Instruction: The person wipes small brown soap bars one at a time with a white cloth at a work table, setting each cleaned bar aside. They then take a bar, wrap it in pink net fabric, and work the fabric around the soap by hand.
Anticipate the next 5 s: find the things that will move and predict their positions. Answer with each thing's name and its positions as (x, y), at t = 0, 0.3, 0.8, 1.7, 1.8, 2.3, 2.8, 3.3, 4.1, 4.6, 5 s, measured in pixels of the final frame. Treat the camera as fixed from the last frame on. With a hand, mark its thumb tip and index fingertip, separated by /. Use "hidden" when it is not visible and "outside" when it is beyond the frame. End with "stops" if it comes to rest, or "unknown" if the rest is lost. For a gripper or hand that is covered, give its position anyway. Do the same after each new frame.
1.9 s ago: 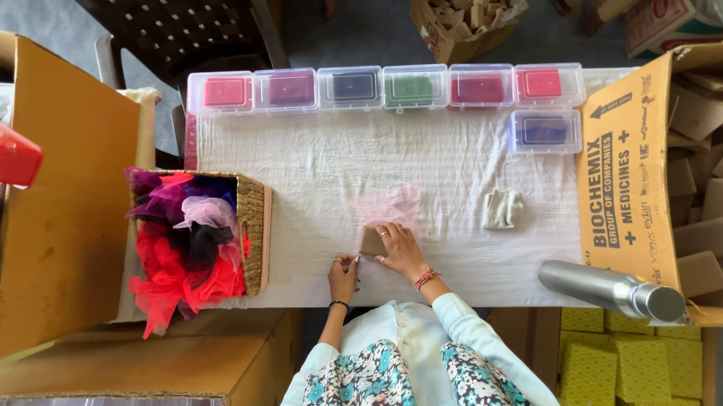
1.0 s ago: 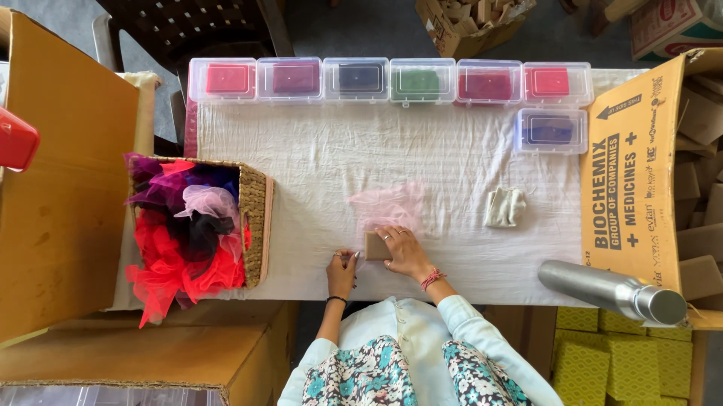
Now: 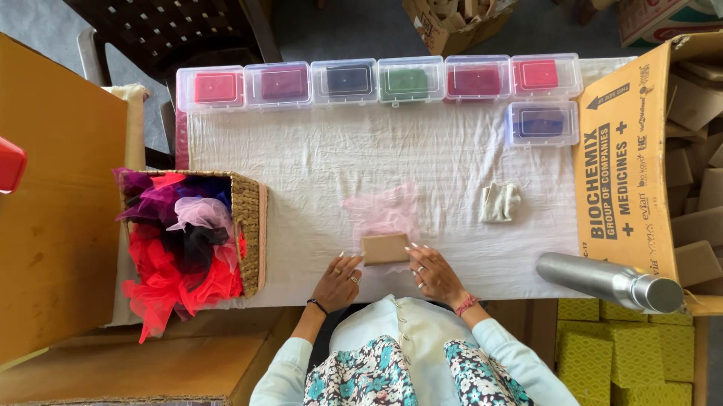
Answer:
brown soap bar: (385, 248) (382, 250) (380, 247) (382, 250) (382, 250) (382, 250) (378, 247) (380, 246) (379, 251) (378, 254) (379, 261)
pink net fabric piece: (382, 221) (379, 222) (379, 226) (376, 236) (379, 236) (378, 231) (366, 229) (379, 227) (385, 228) stops
left hand: (357, 282)/(357, 274) (357, 272)/(353, 272) (348, 236)/(347, 247) (349, 232)/(347, 221) (341, 222)/(340, 220) (368, 237)/(367, 226) (385, 262)/(377, 231) (376, 264)/(373, 230) (367, 216)/(368, 217) (369, 215)/(368, 211) (371, 193)/(370, 187)
right hand: (417, 270)/(413, 264) (413, 256)/(409, 253) (408, 229)/(407, 227) (397, 217)/(397, 206) (404, 212)/(404, 208) (385, 212)/(382, 201) (377, 204)/(378, 201) (386, 264)/(385, 228) (388, 270)/(382, 234) (386, 271)/(378, 237) (388, 273)/(378, 242)

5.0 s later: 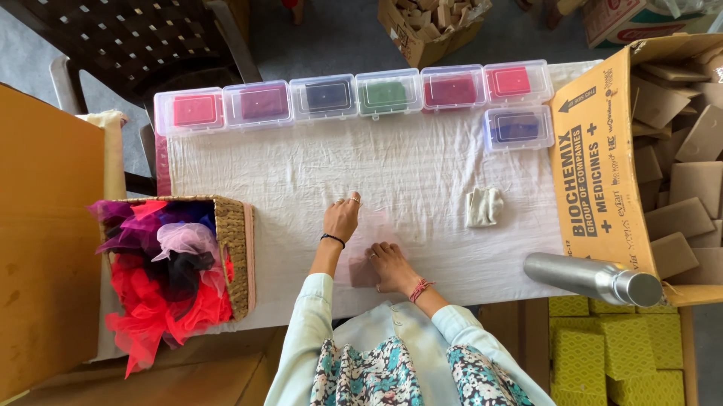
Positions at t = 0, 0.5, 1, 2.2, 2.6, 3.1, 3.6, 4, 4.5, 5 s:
brown soap bar: (368, 272) (371, 272) (369, 270) (366, 274) (370, 277) (375, 277) (375, 279) (369, 279) (372, 278) (377, 218)
pink net fabric piece: (373, 239) (372, 242) (368, 249) (365, 256) (366, 259) (375, 258) (375, 260) (373, 258) (378, 258) (383, 194)
left hand: (357, 203)/(356, 197) (360, 252)/(358, 241) (361, 274)/(358, 258) (347, 269)/(340, 267) (350, 266)/(346, 265) (346, 268)/(340, 264) (346, 268)/(336, 259) (346, 267)/(335, 258) (371, 254)/(365, 236) (366, 165)/(365, 163)
right hand: (379, 283)/(367, 252) (382, 285)/(373, 258) (381, 281)/(374, 259) (380, 285)/(370, 266) (382, 288)/(375, 268) (402, 263)/(401, 261) (402, 270)/(398, 262) (378, 288)/(371, 266) (386, 286)/(379, 270) (390, 220)/(383, 212)

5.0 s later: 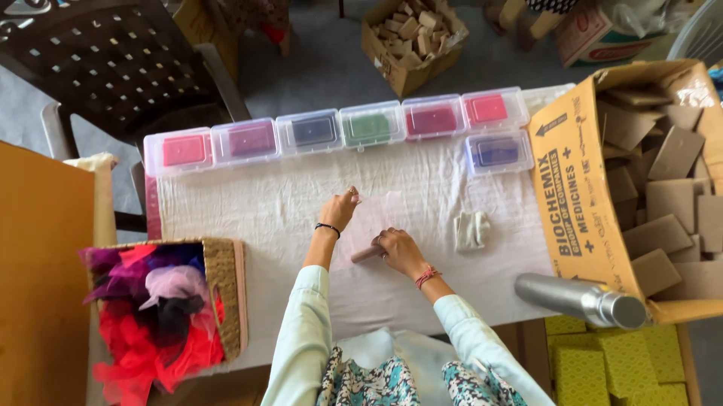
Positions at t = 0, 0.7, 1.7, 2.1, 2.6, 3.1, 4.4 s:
brown soap bar: (369, 251) (361, 243) (372, 237) stops
pink net fabric piece: (374, 226) (367, 216) (365, 218) (371, 220) (368, 217) (354, 223) (370, 234)
left hand: (357, 197)/(355, 195) (353, 189)/(343, 176) (373, 249)/(368, 222) (374, 249)/(365, 223) (371, 256)/(365, 223) (370, 257)/(366, 225) (342, 251)/(342, 250)
right hand: (383, 252)/(374, 244) (376, 242)/(370, 230) (388, 230)/(383, 215) (416, 212)/(414, 205) (379, 241)/(377, 220) (365, 211)/(363, 199) (380, 249)/(378, 246)

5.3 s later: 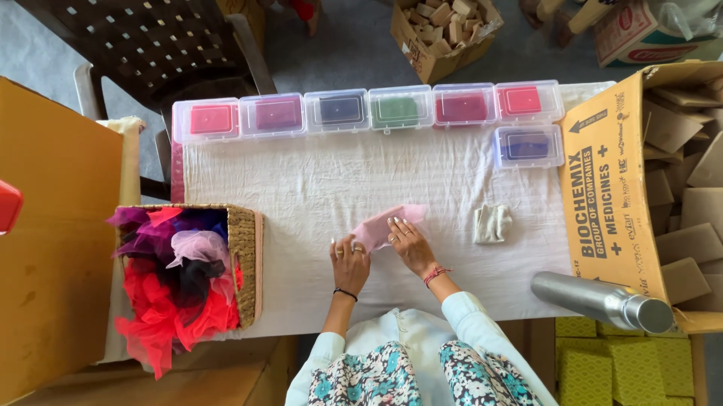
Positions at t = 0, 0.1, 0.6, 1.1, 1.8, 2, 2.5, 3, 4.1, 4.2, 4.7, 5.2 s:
brown soap bar: (382, 228) (384, 228) (390, 226) (387, 250) (390, 261) (392, 259) (389, 266) (390, 269) (385, 270) (384, 269) (390, 265) (389, 262)
pink net fabric piece: (384, 226) (387, 226) (391, 221) (387, 249) (395, 255) (396, 252) (391, 263) stops
left hand: (366, 252)/(361, 246) (370, 252)/(363, 236) (381, 237)/(384, 218) (380, 255)/(389, 243) (381, 257)/(386, 245) (379, 255)/(384, 245) (376, 259)/(383, 249) (377, 261)/(383, 250) (377, 261)/(382, 255) (376, 259)/(381, 253) (384, 261)/(386, 256) (376, 265)/(379, 259)
right hand: (394, 239)/(394, 236) (393, 240)/(393, 236) (398, 238)/(393, 234) (396, 250)/(399, 246) (424, 236)/(420, 232) (443, 221)/(439, 216) (416, 245)/(417, 244) (430, 227)/(426, 228) (402, 265)/(403, 265) (397, 268)/(400, 266) (391, 271)/(395, 249) (397, 271)/(393, 252)

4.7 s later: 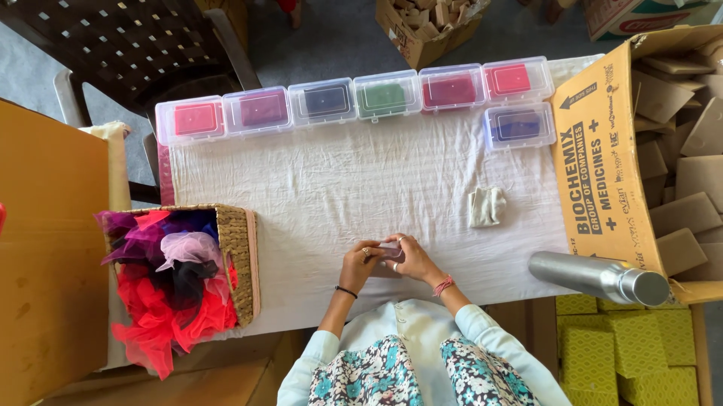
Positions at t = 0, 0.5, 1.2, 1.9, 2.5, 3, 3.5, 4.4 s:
brown soap bar: (386, 258) (384, 256) (388, 255) (384, 254) (384, 259) (385, 258) (381, 243) (375, 252)
pink net fabric piece: (386, 254) (384, 253) (387, 252) (382, 250) (379, 257) (381, 256) (373, 239) (377, 250)
left hand: (379, 255)/(382, 250) (372, 260)/(374, 254) (378, 255)/(377, 253) (363, 243)/(361, 227) (352, 256)/(353, 252) (355, 258)/(353, 252) (371, 262)/(364, 245) (342, 229)/(351, 240)
right hand: (387, 264)/(390, 242) (394, 264)/(388, 246) (393, 261)/(390, 242) (395, 257)/(391, 242) (394, 260)/(387, 247) (397, 260)/(395, 252) (399, 246)/(400, 241) (389, 258)/(400, 238)

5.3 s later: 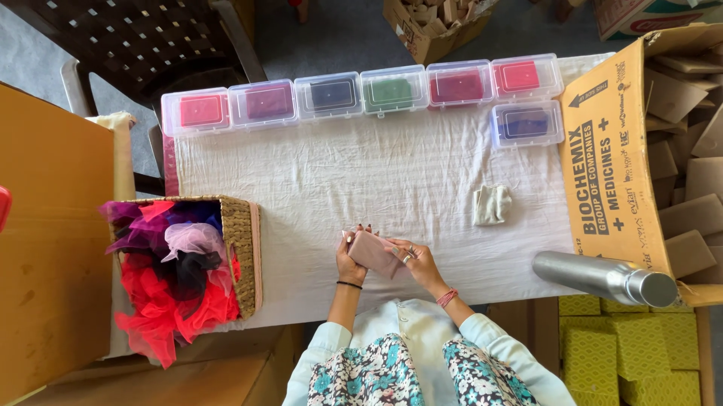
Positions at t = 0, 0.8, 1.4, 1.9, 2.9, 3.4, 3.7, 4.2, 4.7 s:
left hand: (344, 231)/(353, 235) (365, 246)/(366, 238) (366, 246)/(373, 223) (365, 240)/(369, 229) (390, 249)/(368, 242) (394, 248)/(368, 242) (395, 250)/(368, 245) (386, 251)/(347, 238) (390, 248)/(350, 237)
right hand: (394, 250)/(385, 248) (398, 254)/(395, 248) (398, 254)/(392, 248) (390, 252)/(397, 234) (395, 247)/(392, 249) (410, 229)/(403, 238) (414, 227)/(406, 236) (409, 229)/(402, 238) (404, 235)/(398, 242)

